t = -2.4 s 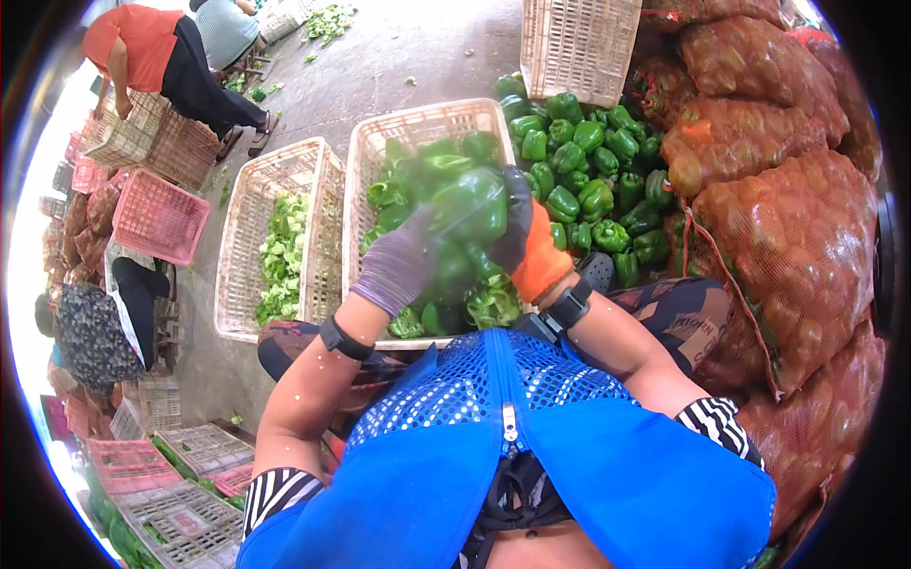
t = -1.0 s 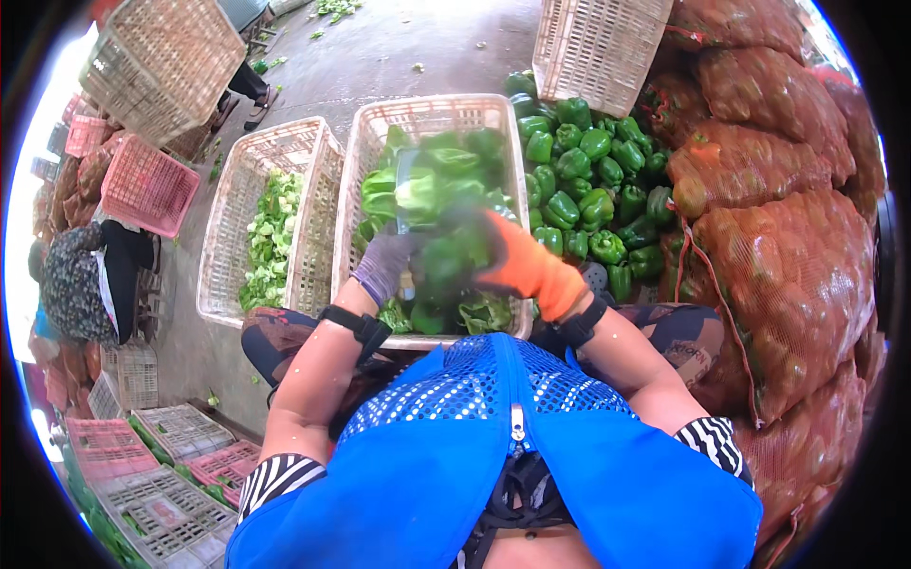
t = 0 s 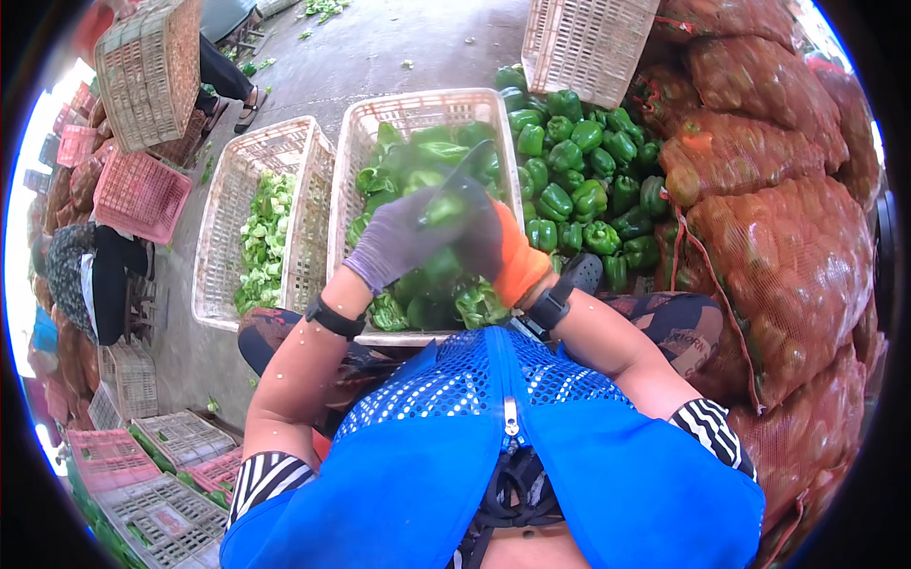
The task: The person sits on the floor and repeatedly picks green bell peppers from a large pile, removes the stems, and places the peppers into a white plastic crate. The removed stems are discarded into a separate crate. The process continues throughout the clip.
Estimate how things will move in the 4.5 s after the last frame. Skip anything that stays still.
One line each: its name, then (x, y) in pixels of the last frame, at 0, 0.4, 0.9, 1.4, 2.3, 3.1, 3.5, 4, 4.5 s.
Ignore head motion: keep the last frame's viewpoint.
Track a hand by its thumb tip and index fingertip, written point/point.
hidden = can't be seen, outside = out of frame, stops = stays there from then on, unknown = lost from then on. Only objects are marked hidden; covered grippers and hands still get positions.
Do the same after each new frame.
curved knife: (463, 174) (411, 201) (411, 192) (289, 171) (349, 151) (495, 142) (468, 176) (465, 186) (411, 199)
green bell pepper: (441, 211) (459, 237) (440, 230) (310, 203) hidden hidden hidden hidden hidden
green bell pepper: (591, 198) (591, 198) (591, 198) (591, 198) (588, 193) (485, 123) (466, 152) (460, 149) (454, 154)
left hand: (460, 234)/(444, 196) (437, 221)/(441, 215) (448, 250)/(444, 232) (327, 214)/(313, 184) (359, 188)/(351, 168) (452, 174)/(442, 118) (427, 181)/(432, 110) (433, 208)/(410, 122) (411, 208)/(395, 127)
right hand: (444, 232)/(443, 180) (455, 227)/(451, 181) (441, 215)/(437, 181) (517, 174)/(542, 144) (580, 199)/(607, 187) (497, 160)/(499, 118) (477, 205)/(461, 175) (495, 194)/(472, 156) (485, 186)/(474, 142)

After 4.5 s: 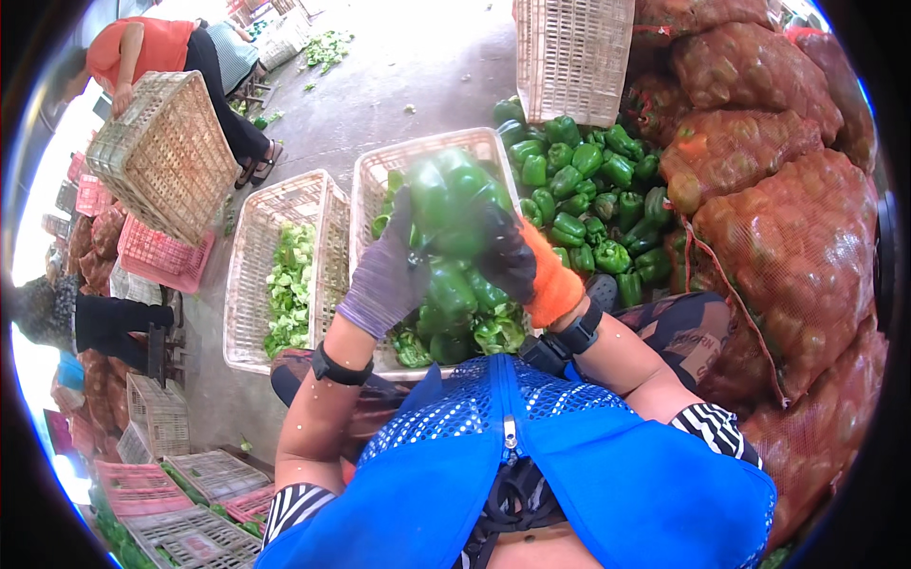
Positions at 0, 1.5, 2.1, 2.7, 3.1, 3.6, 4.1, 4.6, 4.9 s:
curved knife: (417, 245) (405, 168) (366, 197) (344, 217) (353, 226) (348, 208) (342, 191) (466, 223) (430, 228)
green bell pepper: (453, 199) (446, 203) (439, 237) (426, 239) (419, 239) (438, 249) (441, 254) (460, 237) (457, 242)
left hand: (418, 253)/(395, 181) (436, 216)/(409, 197) (390, 238)/(367, 228) (371, 259)/(351, 236) (376, 271)/(358, 246) (415, 261)/(405, 238) (377, 231)/(356, 219) (477, 283)/(461, 237) (469, 276)/(449, 247)
right hand: (479, 227)/(468, 186) (474, 237)/(482, 189) (485, 246)/(480, 210) (483, 250)/(474, 192) (455, 246)/(450, 186) (438, 277)/(428, 257) (472, 253)/(463, 227) (465, 251)/(452, 231) (460, 244)/(450, 225)

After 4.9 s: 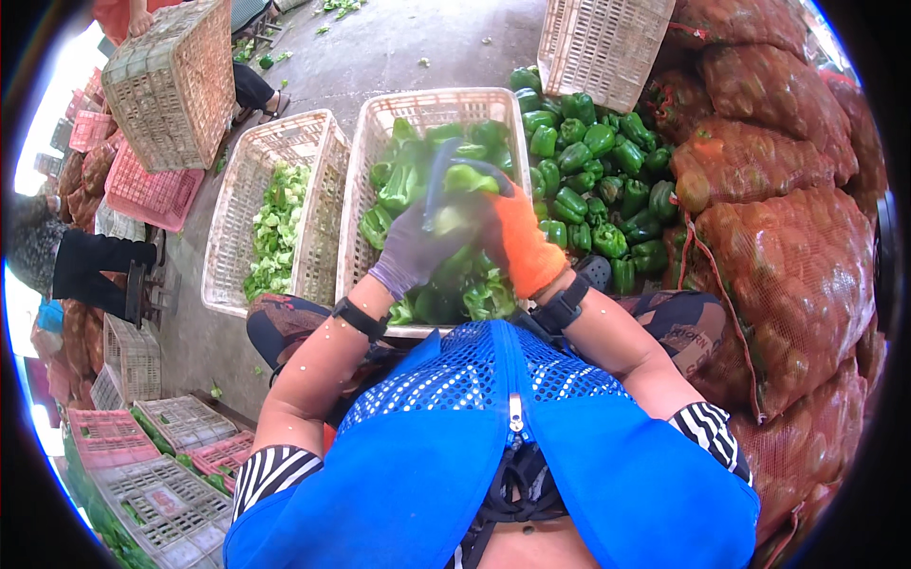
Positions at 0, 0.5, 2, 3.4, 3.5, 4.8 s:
curved knife: (437, 178) (395, 174) (345, 173) (416, 267) (415, 263) hidden
green bell pepper: (463, 196) (456, 185) (391, 202) (428, 220) (429, 217) hidden
left hand: (472, 233)/(453, 200) (452, 206)/(437, 190) (378, 199)/(384, 191) (400, 198)/(432, 214) (405, 195)/(430, 206) (251, 208)/(237, 179)
right hand: (467, 197)/(459, 176) (479, 179)/(469, 181) (404, 239)/(399, 190) (465, 221)/(444, 198) (464, 218)/(445, 194) (644, 203)/(652, 213)

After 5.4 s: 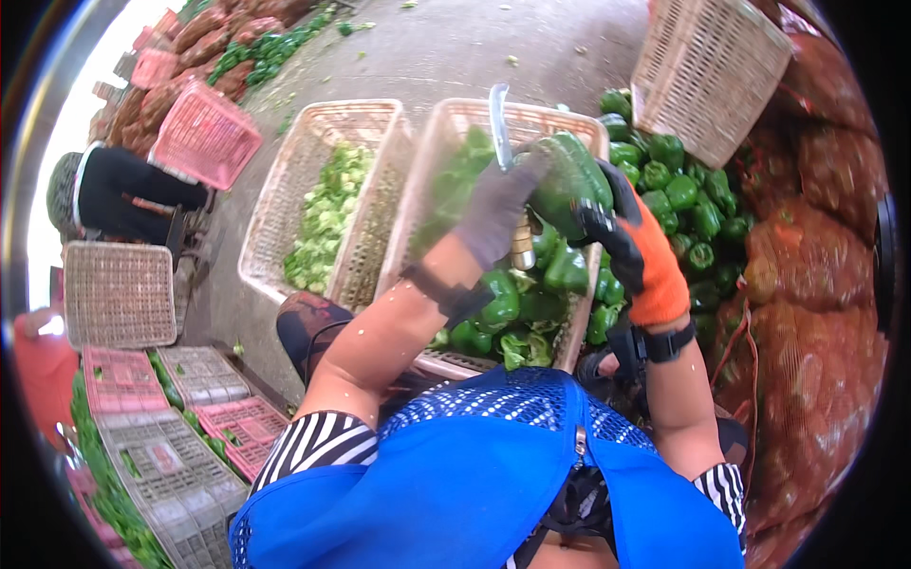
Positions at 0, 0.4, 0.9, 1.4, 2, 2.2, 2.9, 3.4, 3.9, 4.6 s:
curved knife: (504, 149) (433, 170) hidden hidden hidden hidden hidden hidden (336, 167) (372, 160)
long green bell pepper: (567, 185) (484, 220) (362, 161) (319, 190) (336, 207) (332, 222) (280, 208) (337, 181) (327, 193) (397, 203)
left hand: (542, 153)/(552, 149) (472, 213)/(478, 202) (331, 203)/(319, 174) (313, 221)/(298, 175) (314, 217)/(316, 178) (313, 221)/(312, 188) (302, 231)/(302, 229) (330, 198)/(324, 182) (354, 211)/(346, 201) (360, 223)/(345, 170)
right hand: (598, 207)/(589, 169) (542, 233)/(482, 194) (374, 188)/(362, 155) (312, 216)/(317, 171) (331, 214)/(329, 194) (328, 221)/(323, 206) (391, 164)/(400, 102) (354, 220)/(365, 166) (358, 235)/(351, 177) (414, 229)/(402, 180)

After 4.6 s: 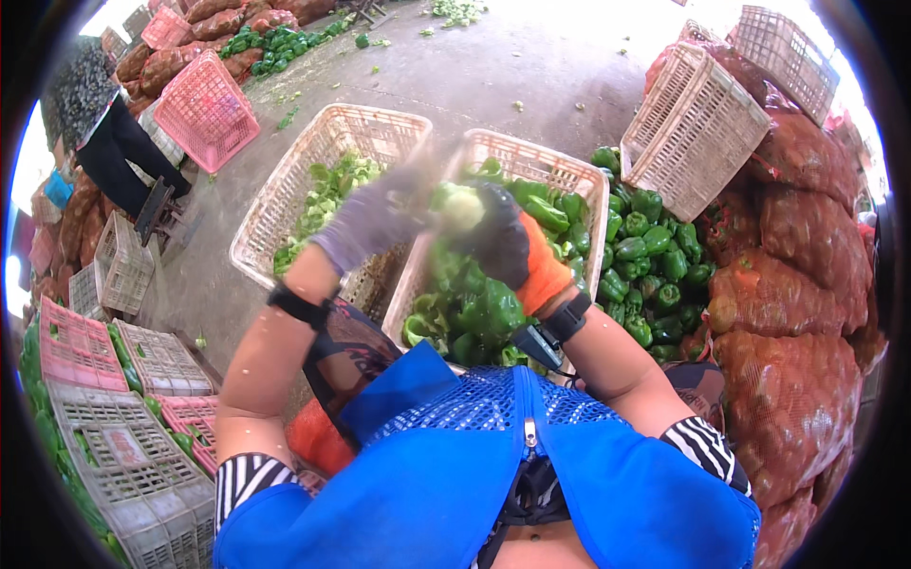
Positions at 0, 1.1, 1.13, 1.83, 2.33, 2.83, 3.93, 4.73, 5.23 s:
curved knife: (444, 164) (534, 224) (536, 230) (520, 190) (355, 101) (405, 151) hidden (401, 156) (381, 163)
long green bell pepper: (458, 208) (524, 252) (526, 254) (540, 227) (359, 140) hidden hidden hidden hidden
green bell pepper: hidden (650, 334) (650, 334) (650, 334) (640, 318) (636, 311) (565, 246) (456, 207) (463, 197)
left hand: (428, 218)/(406, 167) (528, 268)/(529, 242) (528, 269)/(531, 244) (533, 209)/(523, 204) (380, 152)/(362, 126) (403, 197)/(400, 172) (571, 282)/(553, 225) (467, 193)/(444, 179) (454, 177)/(434, 162)
right hand: (468, 233)/(468, 188) (547, 252)/(537, 250) (551, 253)/(542, 252) (565, 243)/(570, 237) (640, 325)/(655, 313) (640, 326)/(646, 317) (590, 258)/(582, 235) (362, 283)/(348, 265) (379, 254)/(368, 233)

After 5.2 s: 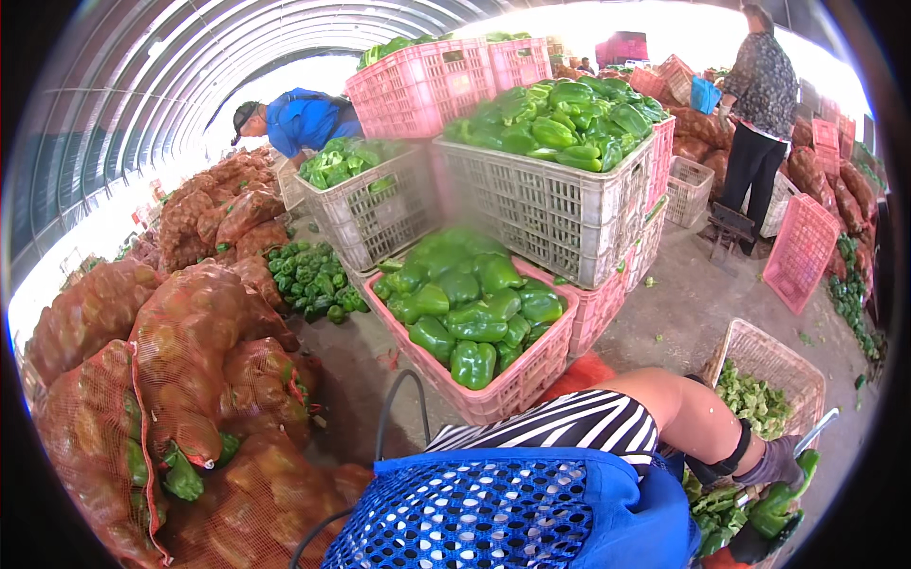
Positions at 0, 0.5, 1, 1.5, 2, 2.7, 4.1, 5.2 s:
curved knife: (811, 434) (813, 456) (812, 480) (793, 508) (761, 542) hidden (728, 540) hidden
green bell pepper: (783, 495) (796, 503) (781, 527) (772, 535) (734, 565) (773, 508) hidden hidden
left hand: (800, 481)/(805, 469) (813, 486)/(816, 483) (803, 482)/(793, 510) (745, 546)/(770, 527) (726, 559)/(742, 550) (757, 509)/(775, 496) (709, 542)/(721, 540) unknown
right hand: (744, 450)/(755, 440) (746, 508)/(764, 495) unknown

